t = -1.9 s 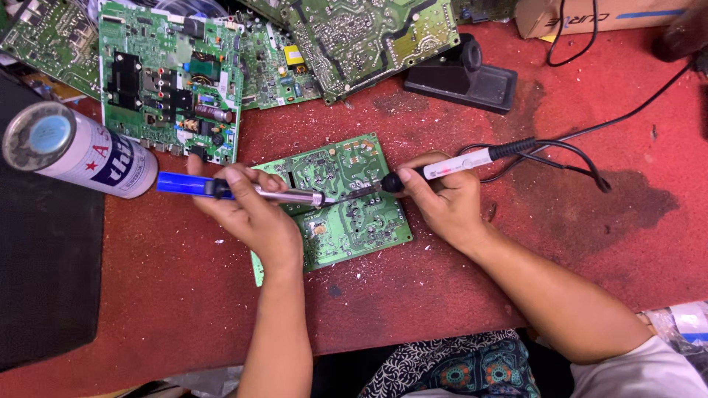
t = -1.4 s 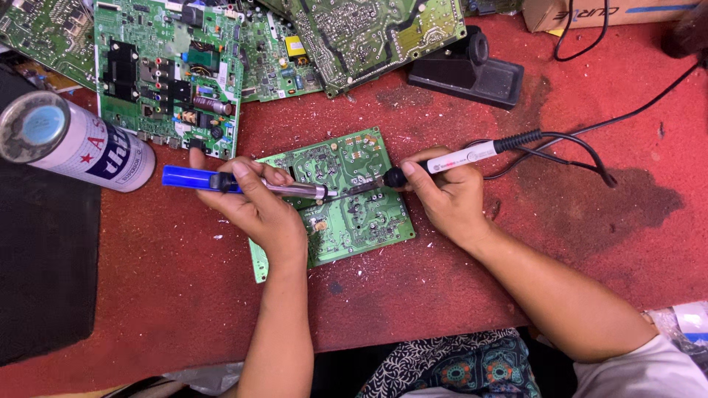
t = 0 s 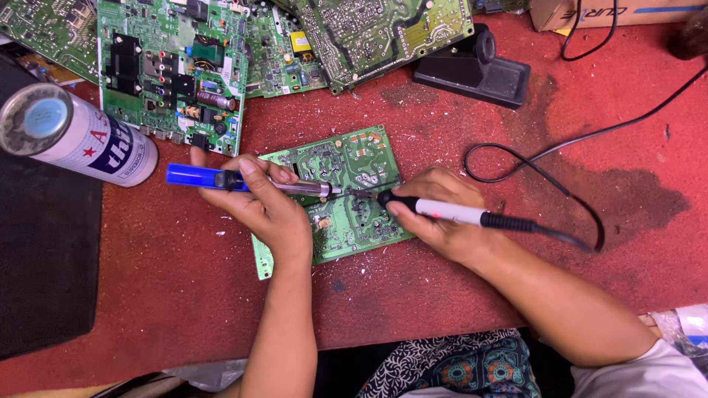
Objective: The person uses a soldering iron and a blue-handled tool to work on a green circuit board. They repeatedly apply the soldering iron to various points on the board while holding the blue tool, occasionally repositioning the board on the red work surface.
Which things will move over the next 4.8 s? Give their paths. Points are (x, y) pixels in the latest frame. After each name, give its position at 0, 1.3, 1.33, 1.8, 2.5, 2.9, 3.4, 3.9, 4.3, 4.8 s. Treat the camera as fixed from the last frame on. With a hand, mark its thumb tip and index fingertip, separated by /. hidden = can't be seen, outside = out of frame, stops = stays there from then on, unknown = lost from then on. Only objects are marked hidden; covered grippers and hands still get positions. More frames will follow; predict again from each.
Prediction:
white and black soldering iron: (436, 209) (456, 158) (456, 158) (456, 158) (447, 193) (447, 195) (446, 196) (446, 197) (435, 225) (421, 255)
left hand: (234, 159)/(232, 159) (242, 164)/(199, 157) (240, 163)/(207, 155) (237, 161)/(220, 159) (232, 162)/(226, 160) (234, 164)/(223, 162) (234, 165)/(223, 164) (235, 164)/(221, 164) (239, 168)/(205, 164) (232, 166)/(224, 163)
right hand: (388, 202)/(393, 193) (418, 156)/(414, 161) (417, 155)/(414, 161) (416, 156)/(412, 161) (402, 189)/(409, 182) (403, 191)/(409, 183) (400, 194)/(407, 186) (402, 191)/(408, 185) (387, 212)/(392, 205) (378, 230)/(381, 227)

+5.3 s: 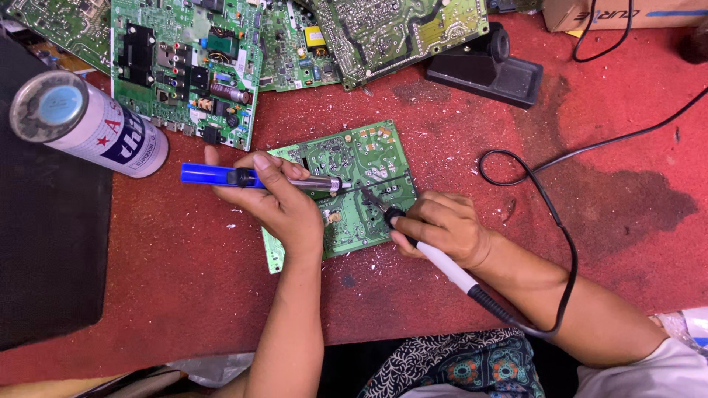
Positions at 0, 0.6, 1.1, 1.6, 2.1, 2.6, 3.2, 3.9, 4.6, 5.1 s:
white and black soldering iron: (434, 255) (448, 225) (453, 210) (445, 229) (467, 161) (465, 149) (466, 151) (445, 132) (432, 110) (439, 119)
right hand: (391, 231)/(393, 226) (399, 212)/(400, 204) (403, 200)/(406, 191) (396, 213)/(399, 207) (417, 165)/(419, 165) (429, 146)/(424, 156) (424, 151)/(422, 158) (399, 147)/(405, 147) (389, 131)/(413, 109) (420, 124)/(405, 130)

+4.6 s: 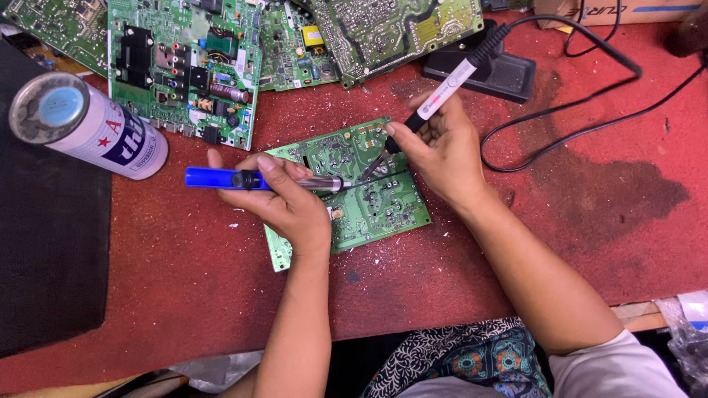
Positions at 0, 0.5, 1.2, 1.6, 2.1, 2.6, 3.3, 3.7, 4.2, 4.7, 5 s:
white and black soldering iron: (433, 104) (441, 112) (443, 119) (445, 118) (442, 130) (433, 154) (430, 166) (436, 157) (442, 218) (443, 230) (440, 228)
left hand: (255, 156)/(253, 158) (253, 154)/(256, 155) (260, 157)/(248, 159) (267, 154)/(262, 157) (254, 166)/(240, 166) (263, 165)/(216, 163) (265, 164)/(217, 161) (267, 164)/(219, 160) (263, 163)/(231, 158) (263, 162)/(215, 158) (264, 162)/(215, 159)
right hand: (391, 126)/(414, 103) (423, 118)/(407, 124) (420, 125)/(414, 126) (420, 125)/(414, 126) (416, 134)/(412, 133) (405, 157)/(404, 156) (403, 164)/(398, 165) (412, 157)/(406, 155) (406, 209)/(417, 200) (405, 216)/(414, 212) (405, 215)/(412, 210)

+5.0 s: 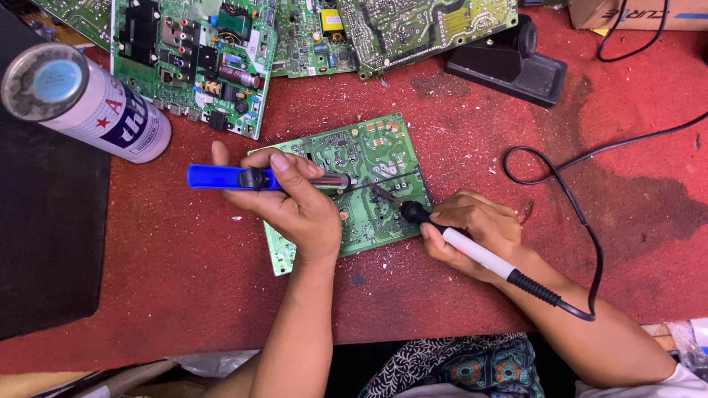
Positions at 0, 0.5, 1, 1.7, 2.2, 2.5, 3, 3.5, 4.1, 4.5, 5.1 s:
white and black soldering iron: (460, 242) (461, 243) (461, 243) (464, 230) (466, 229) (466, 230) (470, 231) (470, 232) (471, 234) (467, 235) (473, 226)
right hand: (423, 224)/(431, 220) (422, 224)/(430, 222) (425, 223)/(431, 221) (427, 209)/(433, 209) (432, 209)/(438, 210) (431, 210)/(439, 211) (435, 213)/(440, 211) (432, 218)/(441, 206) (433, 216)/(441, 209) (432, 216)/(438, 209) (437, 204)/(447, 203)

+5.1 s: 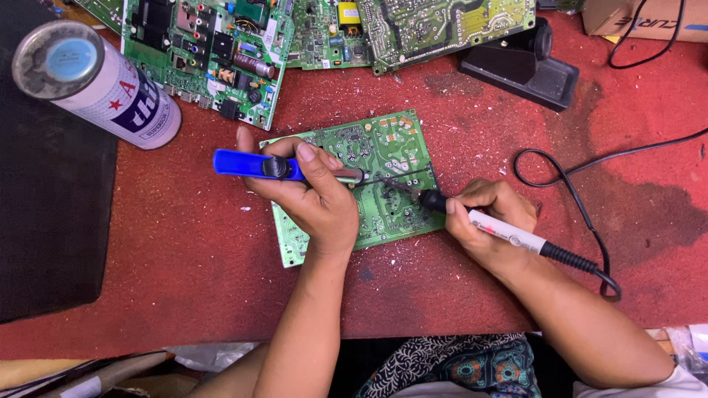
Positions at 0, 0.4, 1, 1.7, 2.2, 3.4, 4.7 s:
white and black soldering iron: (487, 223) (491, 217) (499, 193) (501, 167) (503, 170) (505, 171) (490, 122)
right hand: (451, 200)/(461, 200) (453, 191)/(465, 198) (465, 169)/(475, 184) (471, 145)/(469, 160) (472, 148)/(471, 161) (475, 150)/(472, 161) (450, 114)/(454, 135)

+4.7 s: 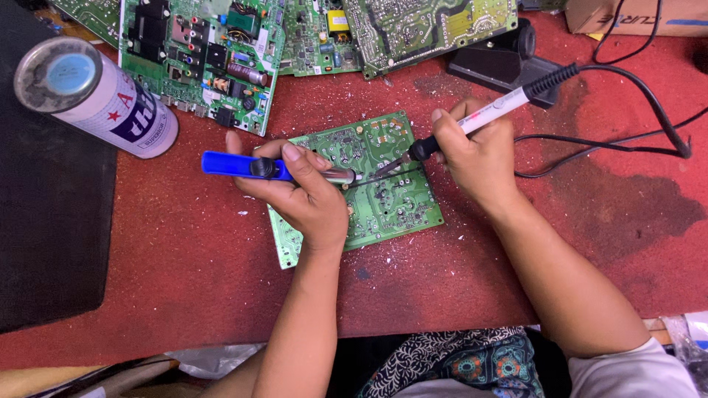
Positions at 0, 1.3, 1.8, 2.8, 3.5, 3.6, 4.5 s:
white and black soldering iron: (476, 121) (470, 115) (470, 129) (468, 130) (469, 137) (467, 143) (464, 140)
blue-handled desoldering pump: (279, 169) (286, 170) (284, 168) (245, 178) stops
left hand: (285, 147)/(256, 143) (281, 144)/(271, 142) (277, 144)/(274, 147) (225, 155)/(224, 163) (228, 154)/(216, 158) stops
right hand: (437, 113)/(442, 134) (438, 107)/(437, 129) (437, 118)/(436, 137) (437, 120)/(436, 140) (438, 122)/(434, 141) (434, 128)/(432, 148) (432, 127)/(429, 146)

